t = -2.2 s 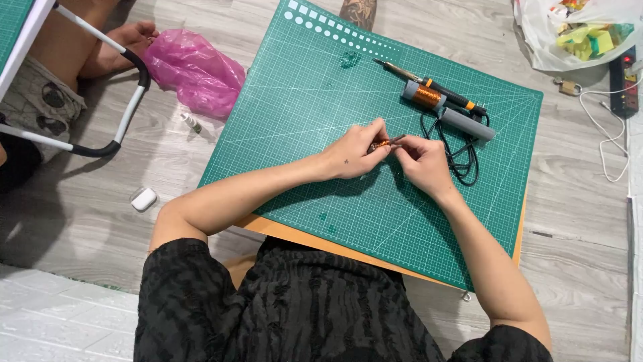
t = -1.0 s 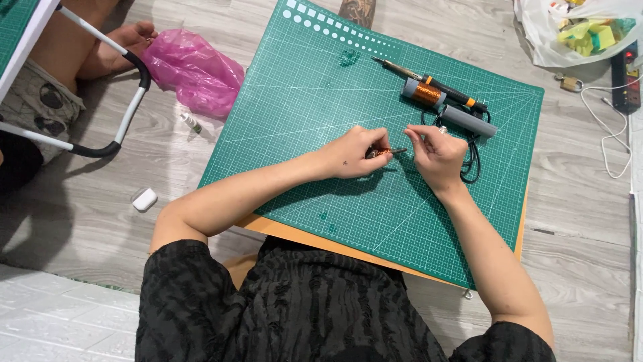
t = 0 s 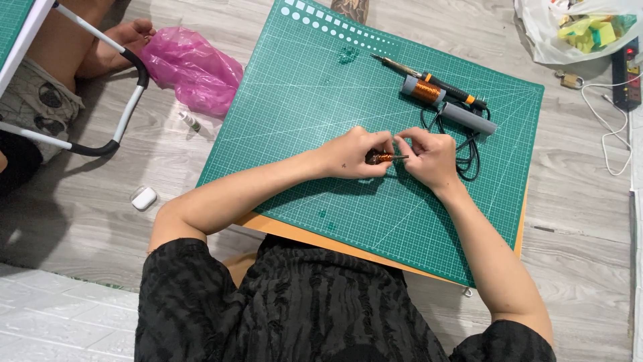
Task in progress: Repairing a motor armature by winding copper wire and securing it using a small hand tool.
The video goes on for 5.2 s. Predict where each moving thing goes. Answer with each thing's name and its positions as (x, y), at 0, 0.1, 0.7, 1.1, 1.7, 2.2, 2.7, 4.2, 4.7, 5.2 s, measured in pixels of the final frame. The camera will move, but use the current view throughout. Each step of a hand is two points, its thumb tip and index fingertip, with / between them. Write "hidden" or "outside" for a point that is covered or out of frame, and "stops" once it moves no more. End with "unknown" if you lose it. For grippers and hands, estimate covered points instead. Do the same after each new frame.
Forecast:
small motor armature with copper winding: (384, 158) (383, 157) (386, 163) (384, 157) (379, 133) (383, 148) (385, 163) (380, 138) (386, 160) (388, 165)
left hand: (389, 163)/(389, 155) (389, 163)/(391, 152) (390, 169)/(390, 154) (390, 165)/(394, 147) (384, 142)/(385, 133) (393, 151)/(391, 149) (393, 170)/(392, 152) (389, 142)/(384, 136) (393, 168)/(400, 157) (393, 172)/(398, 143)
right hand: (398, 140)/(397, 142) (401, 137)/(400, 138) (404, 137)/(401, 135) (396, 149)/(395, 148) (393, 145)/(393, 147) (400, 146)/(403, 160) (399, 142)/(396, 142) (394, 146)/(389, 145) (398, 157)/(390, 158) (397, 143)/(396, 138)

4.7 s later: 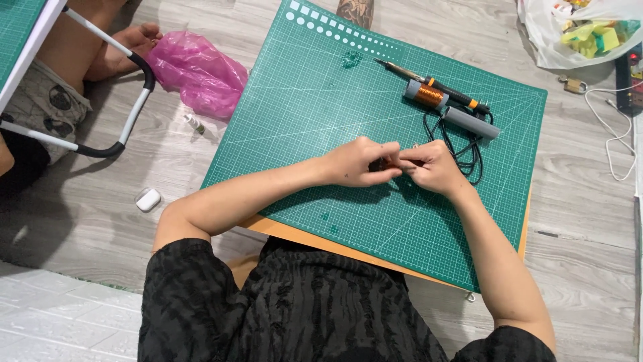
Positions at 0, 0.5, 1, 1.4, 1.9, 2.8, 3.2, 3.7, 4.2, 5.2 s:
small motor armature with copper winding: (389, 164) (390, 169) (389, 166) (385, 152) (378, 127) (391, 166) (384, 153) (385, 138) (387, 139) (391, 164)
left hand: (396, 172)/(403, 161) (396, 176)/(400, 147) (396, 172)/(399, 158) (395, 160)/(395, 154) (383, 128)/(383, 124) (398, 173)/(396, 157) (395, 157)/(396, 152) (390, 143)/(392, 134) (391, 144)/(393, 135) (397, 169)/(395, 161)
right hand: (401, 161)/(392, 162) (400, 147)/(399, 142) (405, 145)/(404, 141) (405, 144)/(406, 140) (402, 144)/(393, 143) (403, 147)/(403, 142) (400, 149)/(398, 152) (403, 145)/(397, 150) (401, 146)/(395, 147) (397, 153)/(397, 151)

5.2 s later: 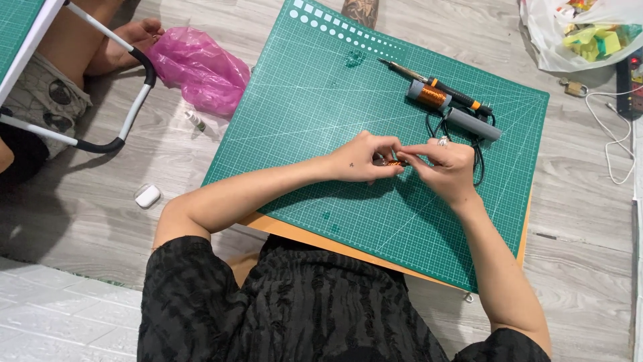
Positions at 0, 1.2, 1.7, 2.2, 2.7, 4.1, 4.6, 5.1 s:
small motor armature with copper winding: (394, 163) (392, 148) (389, 144) (389, 143) (384, 135) (395, 166) (389, 154) (387, 140)
left hand: (400, 169)/(398, 160) (399, 156)/(401, 143) (393, 149)/(395, 137) (398, 150)/(394, 135) (388, 144)/(387, 129) (398, 176)/(404, 147) (395, 157)/(396, 148) (390, 147)/(392, 135)

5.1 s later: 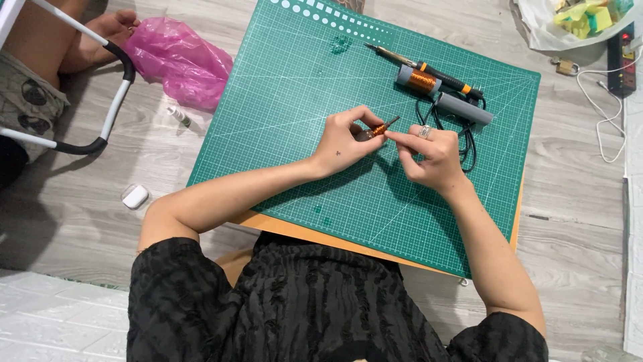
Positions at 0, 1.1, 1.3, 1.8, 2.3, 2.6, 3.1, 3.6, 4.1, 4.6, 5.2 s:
small motor armature with copper winding: (378, 130) (385, 149) (388, 154) (386, 154) (381, 133) (377, 127) (382, 146) (385, 157) (384, 155) (379, 146) (377, 128)
left hand: (381, 136)/(383, 124) (394, 155)/(390, 144) (395, 160)/(395, 143) (392, 161)/(396, 136) (388, 137)/(388, 128) (383, 133)/(383, 120) (391, 151)/(392, 140) (389, 168)/(393, 143) (389, 165)/(390, 143) (389, 156)/(389, 140) (376, 135)/(379, 123)

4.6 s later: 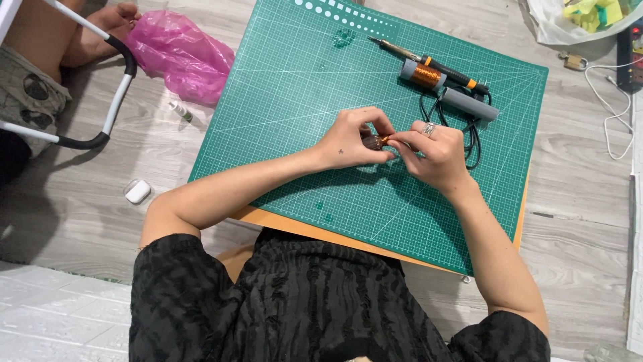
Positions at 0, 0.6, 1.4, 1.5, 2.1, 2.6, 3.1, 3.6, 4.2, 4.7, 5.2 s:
small motor armature with copper winding: (382, 142) (380, 123) (379, 119) (382, 124) (389, 149) (386, 143) (385, 130) (384, 130) (389, 154) (389, 150) (385, 146)
left hand: (392, 152)/(393, 136) (379, 131)/(383, 118) (379, 128)/(381, 115) (383, 131)/(385, 118) (387, 157)/(392, 134) (388, 148)/(394, 135) (385, 136)/(390, 123) (385, 136)/(390, 123) (387, 160)/(392, 148) (387, 160)/(393, 137) (387, 151)/(393, 138)
right hand: (391, 136)/(395, 141) (401, 131)/(392, 135) (408, 131)/(394, 135) (408, 131)/(394, 134) (401, 126)/(403, 126) (403, 130)/(405, 135) (401, 136)/(401, 138) (401, 134)/(391, 136) (399, 138)/(402, 138) (399, 134)/(404, 137) (394, 138)/(403, 141)

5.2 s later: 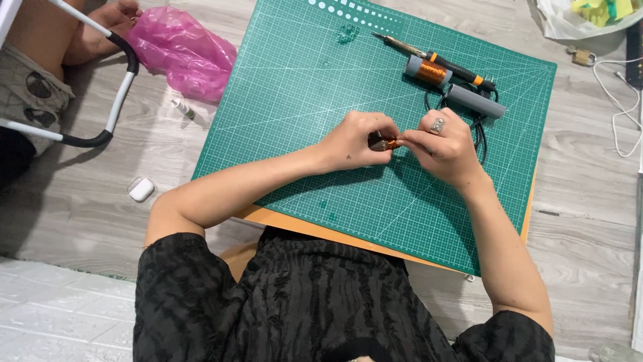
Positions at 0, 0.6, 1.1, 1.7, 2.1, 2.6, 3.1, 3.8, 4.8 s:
small motor armature with copper winding: (389, 144) (386, 128) (387, 124) (391, 142) (390, 143) (390, 140) (386, 125) stops
left hand: (391, 149)/(397, 136) (389, 134)/(391, 121) (389, 128)/(390, 117) (395, 147)/(398, 135) (392, 149)/(398, 136) (393, 147)/(387, 134) (391, 130)/(385, 123) (390, 129)/(383, 119) (385, 134)/(385, 119)
right hand: (398, 136)/(407, 139) (403, 130)/(398, 131) (405, 131)/(398, 131) (400, 140)/(398, 140) (399, 143)/(399, 133) (394, 144)/(392, 134) (394, 130)/(394, 120) (403, 123)/(398, 116) (399, 127)/(396, 114)

